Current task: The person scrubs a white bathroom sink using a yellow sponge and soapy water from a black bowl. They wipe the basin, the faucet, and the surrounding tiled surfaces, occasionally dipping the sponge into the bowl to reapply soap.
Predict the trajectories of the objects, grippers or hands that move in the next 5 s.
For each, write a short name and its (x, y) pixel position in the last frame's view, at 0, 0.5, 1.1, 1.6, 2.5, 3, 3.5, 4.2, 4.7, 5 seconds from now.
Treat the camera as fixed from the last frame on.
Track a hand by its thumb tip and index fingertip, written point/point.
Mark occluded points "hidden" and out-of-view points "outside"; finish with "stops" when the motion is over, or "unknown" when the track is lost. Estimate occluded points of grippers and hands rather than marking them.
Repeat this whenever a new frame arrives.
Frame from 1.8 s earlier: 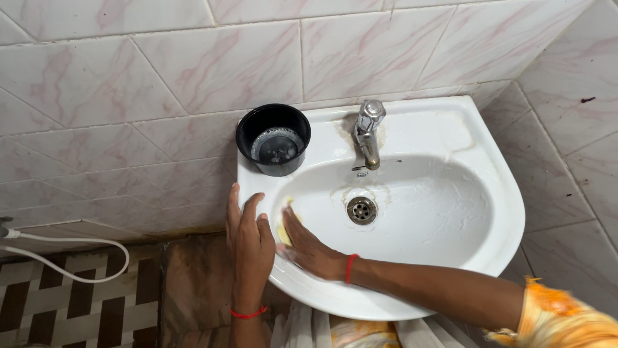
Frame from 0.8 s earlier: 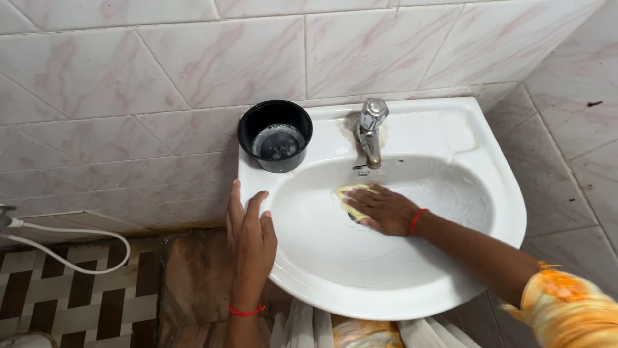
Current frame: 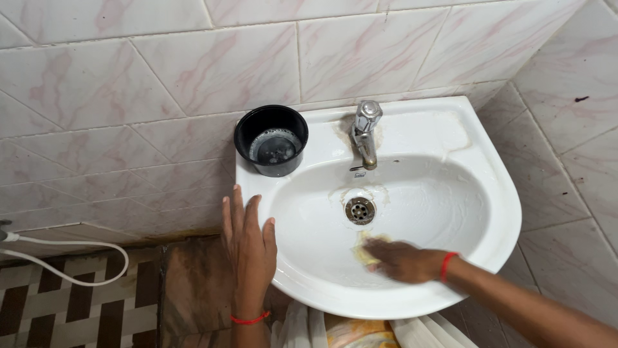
black plastic bowl: (271, 140) (271, 140) (271, 140) (271, 140) (271, 140) (271, 140) (275, 136) (268, 137) (249, 142) (247, 142)
yellow sponge: (370, 249) (429, 196) (415, 205) (298, 261) (349, 262) (368, 255) (368, 250) (376, 264) (330, 150) (296, 165)
left hand: (273, 219)/(257, 194) (276, 235)/(264, 195) (279, 228)/(273, 204) (284, 218)/(269, 199) (275, 230)/(274, 210) (302, 192)/(266, 148) (294, 179)/(265, 144) (288, 170)/(272, 167) (281, 173)/(264, 176) (278, 172)/(261, 175)
right hand: (369, 268)/(364, 244) (429, 220)/(421, 183) (418, 235)/(410, 203) (310, 289)/(291, 247) (362, 285)/(345, 257) (379, 271)/(366, 253) (375, 267)/(366, 250) (389, 272)/(378, 264) (340, 161)/(334, 144) (273, 198)/(267, 185)

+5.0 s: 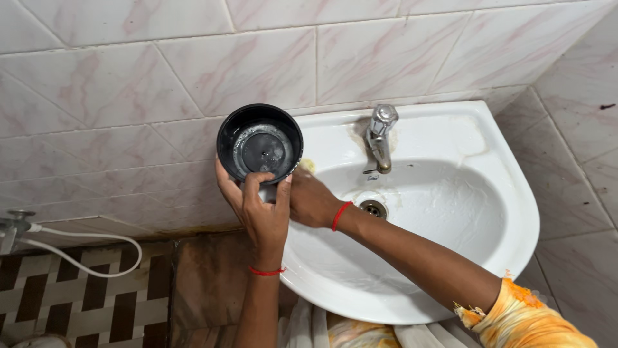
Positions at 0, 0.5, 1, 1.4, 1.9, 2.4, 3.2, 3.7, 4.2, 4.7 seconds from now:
yellow sponge: (307, 167) (300, 177) (299, 172) (295, 180) (271, 195) (294, 187) (309, 150) (297, 186) (291, 192) (336, 140)
right hand: (284, 200)/(278, 187) (288, 215)/(288, 197) (291, 219)/(285, 190) (292, 219)/(287, 202) (290, 200)/(286, 188) (287, 210)/(283, 182) (292, 195)/(292, 160) (288, 214)/(284, 180) (287, 214)/(282, 184) (324, 164)/(337, 136)

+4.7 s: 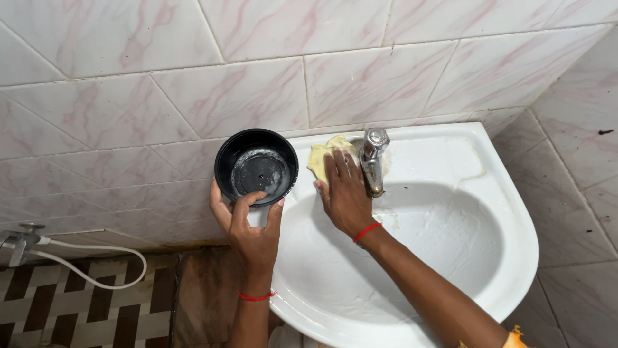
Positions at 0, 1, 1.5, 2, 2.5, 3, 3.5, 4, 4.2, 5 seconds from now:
black plastic bowl: (256, 167) (255, 166) (256, 166) (258, 166) (261, 167) (257, 168) (273, 171) (282, 173) stops
yellow sponge: (328, 158) (290, 207) (314, 155) (323, 152) (303, 156) (313, 157) (325, 217) (445, 139) (399, 154) (435, 148)
left hand: (280, 200)/(266, 195) (279, 199)/(263, 194) (279, 199)/(263, 193) (280, 200)/(266, 193) (283, 201)/(267, 194) (279, 200)/(263, 193) (289, 204)/(274, 196) (296, 206)/(281, 197) stops
right hand: (316, 181)/(329, 154) (282, 214)/(282, 186) (297, 186)/(304, 160) (318, 175)/(320, 150) (286, 195)/(286, 179) (297, 186)/(304, 155) (334, 212)/(328, 207) (445, 148)/(441, 139) (383, 185)/(386, 153) (402, 195)/(430, 142)

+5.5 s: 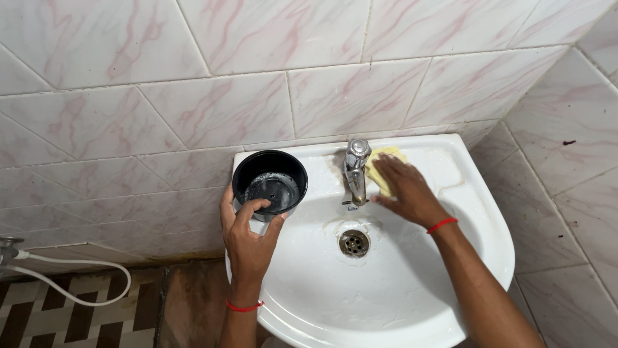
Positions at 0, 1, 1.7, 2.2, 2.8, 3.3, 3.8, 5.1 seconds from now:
black plastic bowl: (270, 184) (320, 154) (447, 155) stops
yellow sponge: (383, 167) (392, 170) (376, 232) (391, 205) (282, 166) (279, 169) (278, 185) (274, 188)
left hand: (285, 215)/(268, 205) (321, 194)/(309, 178) (434, 173)/(432, 156) (327, 165)/(333, 159) (260, 173)/(260, 163) (268, 171)/(261, 164) (264, 169)/(261, 166) (270, 172)/(269, 170)
right hand: (370, 200)/(376, 158) (389, 195)/(388, 161) (391, 236)/(378, 224) (399, 210)/(390, 200) (264, 209)/(271, 171) (269, 216)/(272, 177) (273, 215)/(271, 192) (261, 222)/(262, 190)

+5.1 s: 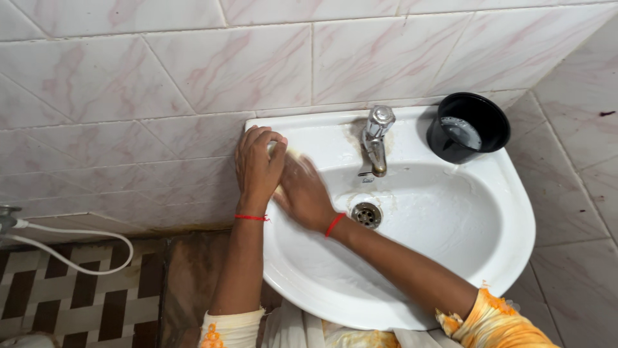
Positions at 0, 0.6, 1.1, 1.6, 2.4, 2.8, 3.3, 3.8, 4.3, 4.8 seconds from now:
yellow sponge: (286, 159) (412, 230) (407, 233) (422, 217) (368, 249) (364, 245) (427, 198) (304, 215) (306, 252) (356, 246)
left hand: (283, 142)/(281, 140) (287, 148)/(283, 145) (305, 165)/(288, 136) (295, 213)/(285, 165) (392, 311)/(359, 268) (329, 236)/(307, 200) (317, 220)/(295, 180) (315, 216)/(300, 191) stops
right hand: (273, 194)/(274, 161) (407, 257)/(402, 225) (403, 258)/(397, 229) (421, 246)/(421, 216) (377, 272)/(370, 249) (360, 269)/(363, 242) (424, 229)/(423, 196) (301, 257)/(290, 234) (312, 270)/(309, 237) (354, 269)/(355, 244)

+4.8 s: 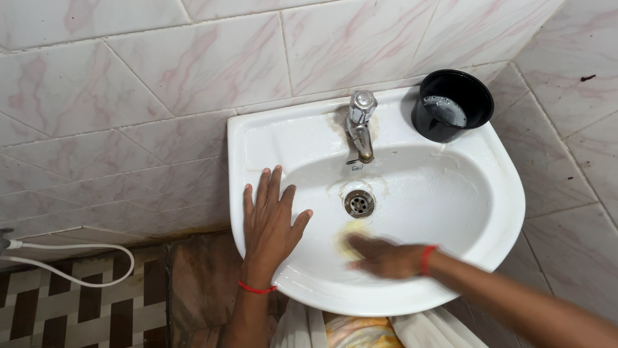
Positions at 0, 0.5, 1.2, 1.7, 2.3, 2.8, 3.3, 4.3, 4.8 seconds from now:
yellow sponge: (352, 241) (401, 204) (376, 226) (389, 233) (389, 194) (363, 116) (361, 146) (369, 99) (358, 103)
left hand: (309, 213)/(291, 190) (308, 213)/(290, 189) (309, 212)/(292, 184) (302, 197)/(273, 153) (322, 178)/(293, 132) (334, 180)/(322, 133) (336, 180)/(326, 134) (359, 164)/(333, 111) (362, 174)/(345, 118)
right hand: (352, 265)/(352, 239) (393, 236)/(392, 206) (375, 253)/(372, 228) (393, 260)/(387, 230) (409, 200)/(392, 190) (358, 160)/(342, 139) (369, 183)/(350, 175) (374, 108)/(372, 88) (364, 112)/(359, 95)

